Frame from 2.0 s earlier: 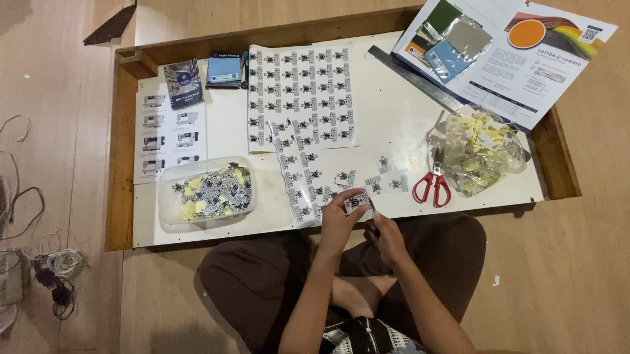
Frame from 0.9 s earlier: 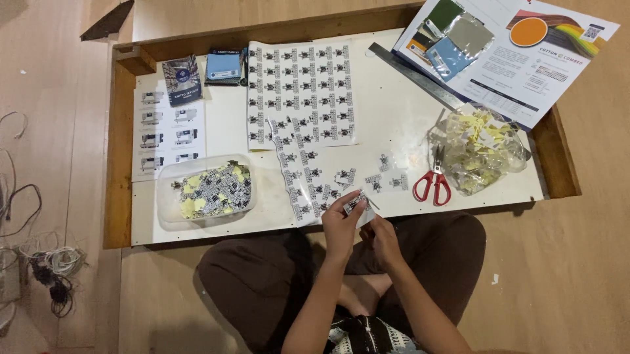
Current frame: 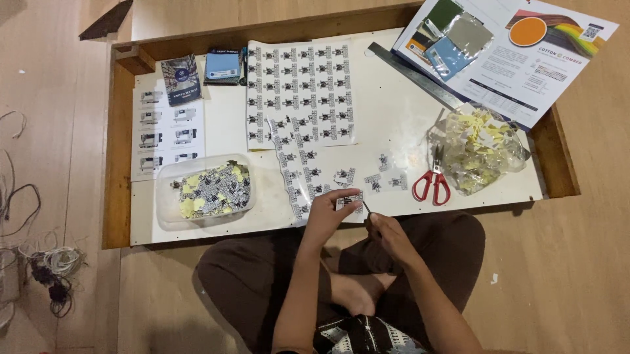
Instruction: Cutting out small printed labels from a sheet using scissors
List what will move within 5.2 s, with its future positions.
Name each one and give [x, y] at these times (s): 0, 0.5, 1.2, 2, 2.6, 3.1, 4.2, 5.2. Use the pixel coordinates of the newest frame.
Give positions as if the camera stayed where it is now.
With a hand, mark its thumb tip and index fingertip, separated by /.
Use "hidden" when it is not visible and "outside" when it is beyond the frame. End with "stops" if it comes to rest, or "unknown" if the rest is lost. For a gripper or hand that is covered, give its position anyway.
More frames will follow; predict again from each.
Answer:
small black thread snips: [368, 210] [368, 209] [369, 212] [370, 211] [370, 211] [378, 206] [369, 204] [361, 191]
small printed label: [350, 204] [350, 202] [351, 202] [353, 203] [353, 202] [360, 203] [353, 200] [346, 189]
left hand: [365, 205]/[363, 191] [360, 203]/[362, 189] [363, 202]/[362, 188] [365, 205]/[365, 190] [364, 206]/[365, 189] [370, 199]/[365, 186] [364, 202]/[362, 188] [357, 187]/[353, 173]
right hand: [373, 214]/[371, 234] [372, 211]/[375, 232] [374, 217]/[360, 221] [374, 212]/[371, 229] [374, 211]/[374, 228] [378, 209]/[362, 220] [373, 208]/[371, 224] [363, 191]/[359, 208]

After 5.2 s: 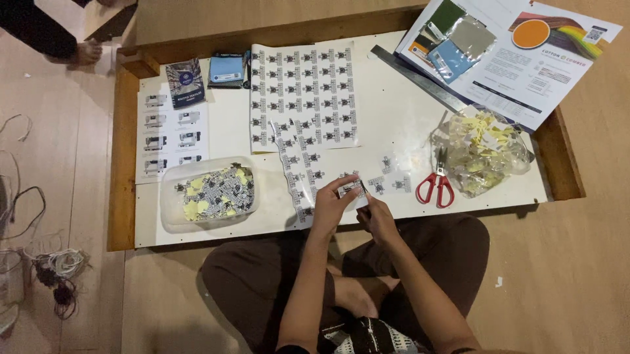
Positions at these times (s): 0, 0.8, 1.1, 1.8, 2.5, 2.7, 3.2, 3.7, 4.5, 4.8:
small black thread snips: [365, 193] [365, 194] [368, 194] [365, 200] [371, 201] [373, 201] [368, 197] [355, 208] [368, 223] [371, 226]
small printed label: [350, 191] [351, 194] [355, 194] [350, 200] [357, 202] [352, 200] [324, 192] [319, 193] stops
thin label offcut: hidden hidden hidden hidden hidden hidden [349, 202] [342, 211] [357, 222] [360, 223]
left hand: [361, 189]/[357, 175] [362, 192]/[360, 178] [364, 192]/[361, 177] [362, 198]/[361, 185] [370, 208]/[368, 188] [365, 200]/[362, 185] [332, 192]/[327, 179] [323, 192]/[318, 183] stops
right hand: [367, 192]/[363, 209] [368, 195]/[367, 215] [371, 195]/[369, 214] [369, 199]/[369, 221] [372, 194]/[369, 214] [376, 194]/[371, 215] [363, 204]/[371, 200] [359, 214]/[361, 206] [366, 227]/[367, 221] [365, 225]/[367, 221]

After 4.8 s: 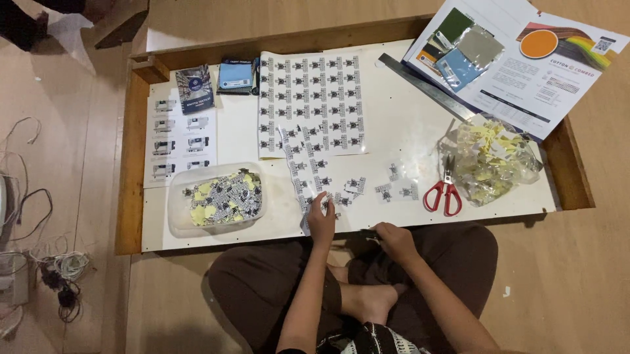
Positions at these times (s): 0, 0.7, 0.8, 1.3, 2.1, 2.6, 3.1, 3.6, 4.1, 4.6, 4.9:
small black thread snips: [378, 235] [527, 143] [527, 144] [520, 146] [393, 205] [380, 211] [383, 212] [374, 219] [371, 223] [370, 227] [374, 227]
small printed label: [325, 202] [324, 201] [326, 201] [325, 202] [333, 204] [356, 210] [356, 210] [352, 208] [351, 210] [353, 214] [360, 216]
thin label offcut: [367, 231] [506, 147] [506, 148] hidden hidden hidden hidden hidden hidden hidden hidden
left hand: [329, 200]/[325, 193] [331, 200]/[325, 192] [331, 200]/[325, 193] [331, 200]/[326, 193] [336, 208]/[332, 193] [362, 219]/[354, 197] [345, 207]/[354, 205] [354, 215]/[347, 198] [358, 224]/[343, 201] [356, 223]/[348, 197] [364, 224]/[358, 191]
right hand: [371, 233]/[374, 230] [508, 145]/[515, 150] [508, 146]/[517, 149] [506, 147]/[519, 153] [380, 206]/[385, 203] [366, 217]/[368, 207] [368, 217]/[369, 215] [373, 221]/[364, 232] [372, 224]/[361, 237] [374, 224]/[363, 243] [377, 221]/[371, 242]

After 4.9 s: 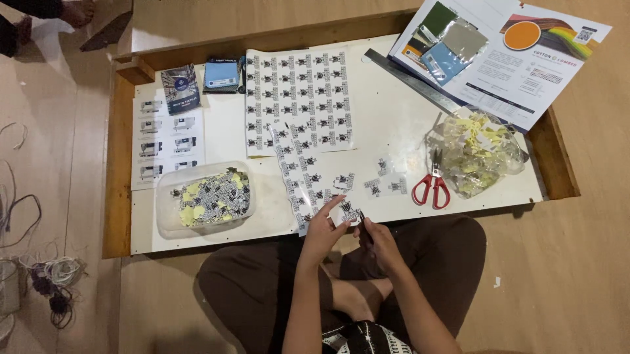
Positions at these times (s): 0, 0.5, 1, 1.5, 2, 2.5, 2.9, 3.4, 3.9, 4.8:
left hand: [351, 219]/[344, 186] [343, 226]/[343, 194] [356, 214]/[339, 197] [357, 212]/[342, 197] [361, 214]/[343, 196] stops

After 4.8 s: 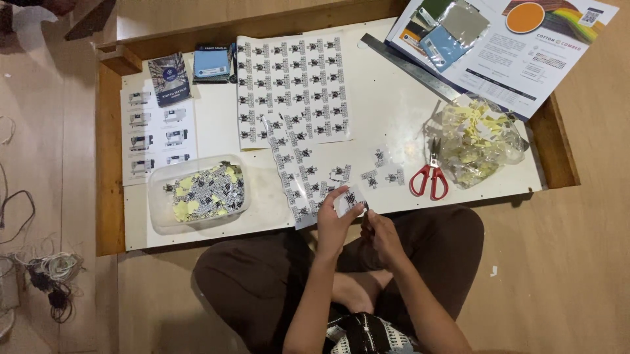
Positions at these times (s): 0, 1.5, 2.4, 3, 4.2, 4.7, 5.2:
small printed label: [350, 201] [362, 188] [361, 188] [361, 189] [355, 209] stops
left hand: [359, 205]/[342, 187] [356, 202]/[352, 189] [356, 204]/[349, 188] [354, 193]/[348, 180] [361, 215]/[357, 195] stops

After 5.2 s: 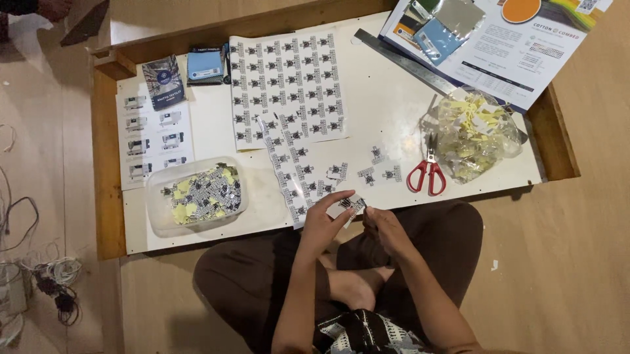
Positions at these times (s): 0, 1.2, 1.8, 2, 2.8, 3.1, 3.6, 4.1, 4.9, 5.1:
small printed label: [348, 205] [340, 194] [343, 192] [343, 192] [344, 192] [344, 194] stops
left hand: [356, 213]/[354, 191] [350, 201]/[339, 182] [354, 200]/[341, 182] [353, 200]/[340, 183] [353, 201]/[341, 181] [351, 201]/[345, 181] [352, 206]/[349, 183] [350, 207]/[352, 183] [352, 209]/[353, 185] [353, 212]/[352, 188]
right hand: [368, 206]/[373, 229] [358, 208]/[354, 229] [361, 206]/[357, 226] [361, 205]/[359, 226] [363, 206]/[358, 228] [365, 212]/[353, 226] [364, 210]/[372, 231] [360, 214]/[370, 234] [365, 216]/[351, 222] [368, 218]/[356, 225]

